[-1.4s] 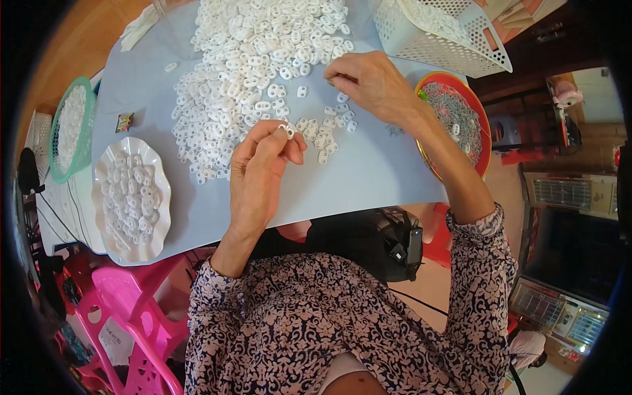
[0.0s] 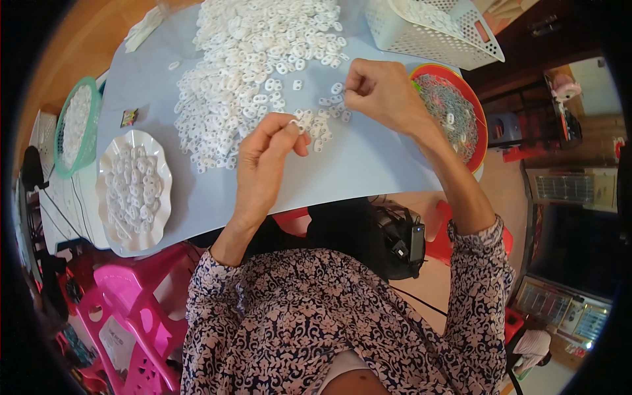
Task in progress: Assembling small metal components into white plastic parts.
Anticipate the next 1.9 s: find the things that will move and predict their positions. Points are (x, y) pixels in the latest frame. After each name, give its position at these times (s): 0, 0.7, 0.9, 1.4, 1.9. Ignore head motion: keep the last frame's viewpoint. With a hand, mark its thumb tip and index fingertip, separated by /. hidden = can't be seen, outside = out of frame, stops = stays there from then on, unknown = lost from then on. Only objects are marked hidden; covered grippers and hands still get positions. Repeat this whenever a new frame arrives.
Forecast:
small white plastic part: (297, 125) (283, 121) (283, 121) (286, 122) (302, 129)
small metal component: hidden (331, 78) (293, 85) (304, 102) (316, 121)
left hand: (289, 127)/(302, 129) (271, 122)/(287, 123) (274, 125)/(289, 126) (276, 125)/(291, 126) (298, 131)/(304, 133)
right hand: (351, 98)/(356, 95) (334, 81)/(329, 76) (303, 83)/(297, 78) (296, 86)/(300, 84) (316, 118)/(310, 108)

